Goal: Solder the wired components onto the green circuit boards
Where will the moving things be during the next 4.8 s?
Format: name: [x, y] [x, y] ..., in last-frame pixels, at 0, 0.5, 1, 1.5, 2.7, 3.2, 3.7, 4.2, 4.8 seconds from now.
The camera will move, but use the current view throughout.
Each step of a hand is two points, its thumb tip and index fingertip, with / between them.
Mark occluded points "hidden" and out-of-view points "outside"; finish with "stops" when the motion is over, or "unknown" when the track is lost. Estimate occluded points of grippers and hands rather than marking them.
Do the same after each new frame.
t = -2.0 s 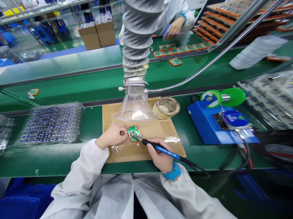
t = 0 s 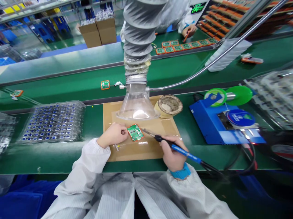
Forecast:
blue soldering iron: [176, 148] [194, 136] [165, 157] [163, 155] [177, 147] [179, 147] [176, 146] [174, 144] [163, 144]
green circuit board in orange case: [136, 133] [138, 135] [142, 135] [139, 134] [140, 134] [138, 134] [34, 92] stops
green circuit board in orange case: [105, 85] [105, 85] [105, 85] [105, 85] [105, 85] [105, 85] [105, 85] [45, 70] [136, 136]
left hand: [125, 134]/[124, 138] [125, 135]/[125, 139] [127, 135]/[126, 138] [126, 135]/[126, 138] [126, 135]/[125, 138] [123, 132]/[122, 133] [79, 92]/[78, 90] [72, 92]/[70, 94] [125, 138]/[126, 136]
right hand: [163, 140]/[162, 139] [181, 126]/[186, 120] [150, 150]/[149, 147] [148, 148]/[148, 145] [162, 140]/[161, 139] [165, 141]/[164, 139] [163, 141]/[162, 139] [163, 140]/[162, 138] [149, 139]/[149, 132]

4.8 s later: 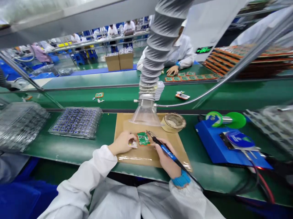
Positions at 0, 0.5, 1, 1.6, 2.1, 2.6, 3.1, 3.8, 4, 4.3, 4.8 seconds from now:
blue soldering iron: [167, 151] [151, 152] [152, 150] [153, 151] [152, 150] [153, 150] [158, 150] [161, 147] stops
small blue wired component: hidden hidden hidden hidden hidden [81, 106] [132, 149] [134, 146] [134, 144] [134, 143] [132, 137]
left hand: [133, 143]/[135, 141] [82, 116]/[84, 114] unknown
right hand: [155, 144]/[155, 139] [146, 148]/[146, 140] [146, 148]/[148, 141] [149, 149]/[149, 140] [147, 154]/[148, 142] [147, 146]/[147, 140] [147, 146]/[148, 140] [146, 143]/[150, 138] [147, 142]/[150, 137] [145, 142]/[148, 137] [149, 140]/[152, 136]

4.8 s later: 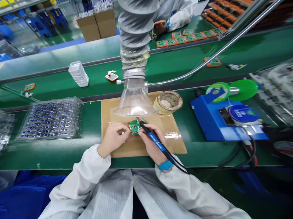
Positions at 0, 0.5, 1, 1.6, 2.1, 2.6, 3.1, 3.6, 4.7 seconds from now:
blue soldering iron: [155, 139] [166, 142] [170, 141] [171, 143] [168, 141] [159, 150] [152, 147] [153, 144] [169, 147]
green circuit board in orange case: [112, 77] [112, 77] [99, 78] [107, 109] [105, 121] [113, 115] stops
small blue wired component: [121, 131] [119, 127] hidden hidden hidden hidden hidden [122, 143] [122, 129]
left hand: [130, 131]/[130, 135] [127, 128]/[126, 132] [100, 90]/[100, 82] [104, 103]/[97, 107] [102, 115]/[97, 121] [117, 136]/[120, 136] [136, 144]/[130, 154] [135, 142]/[133, 144] [127, 129]/[128, 133]
right hand: [140, 132]/[143, 127] [153, 136]/[153, 133] [157, 133]/[157, 130] [157, 135]/[157, 131] [155, 134]/[155, 130] [144, 140]/[145, 134] [134, 141]/[137, 133] [135, 138]/[139, 131] [151, 139]/[150, 135]

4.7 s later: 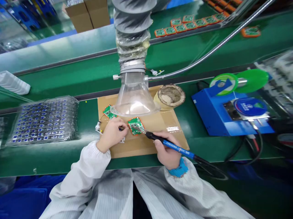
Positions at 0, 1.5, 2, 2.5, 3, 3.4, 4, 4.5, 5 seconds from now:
blue soldering iron: [172, 146] [165, 152] [166, 152] [169, 152] [202, 140] [200, 134] [196, 138] [199, 141] [153, 153]
green circuit board in orange case: [136, 126] [136, 126] [136, 126] [136, 126] [135, 126] [102, 115] [23, 90] stops
green circuit board in orange case: [222, 36] [222, 36] [222, 36] [222, 36] [222, 36] [222, 36] [85, 75] [92, 115] [136, 139]
left hand: [126, 128]/[127, 132] [126, 128]/[126, 132] [126, 128]/[126, 132] [126, 128]/[126, 132] [125, 131]/[125, 133] [94, 105]/[90, 109] [97, 87]/[96, 84] [91, 108]/[81, 115] [123, 139]/[122, 130]
right hand: [153, 139]/[151, 134] [148, 142]/[148, 139] [149, 142]/[149, 139] [152, 142]/[151, 140] [185, 126]/[190, 121] [182, 121]/[189, 115] [179, 125]/[186, 120] [181, 129]/[187, 123] [143, 146]/[141, 135]

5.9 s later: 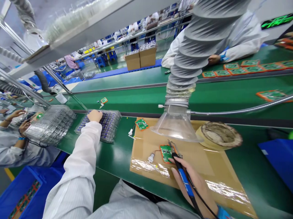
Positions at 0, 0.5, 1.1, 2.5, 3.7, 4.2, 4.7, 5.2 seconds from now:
blue soldering iron: [184, 178] [184, 177] [198, 177] [222, 189] [208, 187] [204, 189] [230, 192] [277, 191]
green circuit board in orange case: [168, 153] [168, 153] [181, 152] [174, 149] stops
small blue wired component: hidden [103, 112] [159, 158] [157, 159] [157, 159] [157, 159] [157, 160] hidden
left hand: [101, 113]/[99, 114] [108, 112]/[107, 113] [177, 165]/[167, 164] [158, 150]/[158, 153] [159, 150]/[158, 153] [158, 150]/[158, 153] [158, 150]/[158, 153] [156, 149]/[154, 150]
right hand: [172, 168]/[174, 157] [173, 168]/[174, 157] [176, 161]/[182, 156] [193, 169]/[192, 165] [184, 168]/[184, 165] [182, 170]/[182, 166] [205, 173]/[205, 170] [248, 168]/[251, 162]

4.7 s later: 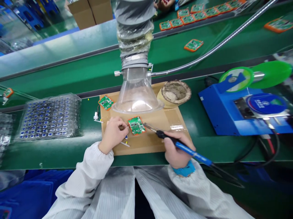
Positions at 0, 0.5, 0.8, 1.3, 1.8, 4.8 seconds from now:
blue soldering iron: [182, 147] [210, 132] [206, 135] [201, 137] [204, 137] [162, 136]
green circuit board in orange case: [136, 125] [137, 127] [108, 107] [82, 59] stops
left hand: [126, 127]/[126, 131] [123, 128]/[121, 131] [95, 101]/[92, 103] [114, 75]/[114, 72] unknown
right hand: [164, 137]/[164, 134] [193, 121]/[195, 114] [190, 125]/[191, 119] [185, 125]/[187, 119] [186, 126]/[188, 120] [150, 130]/[149, 123]

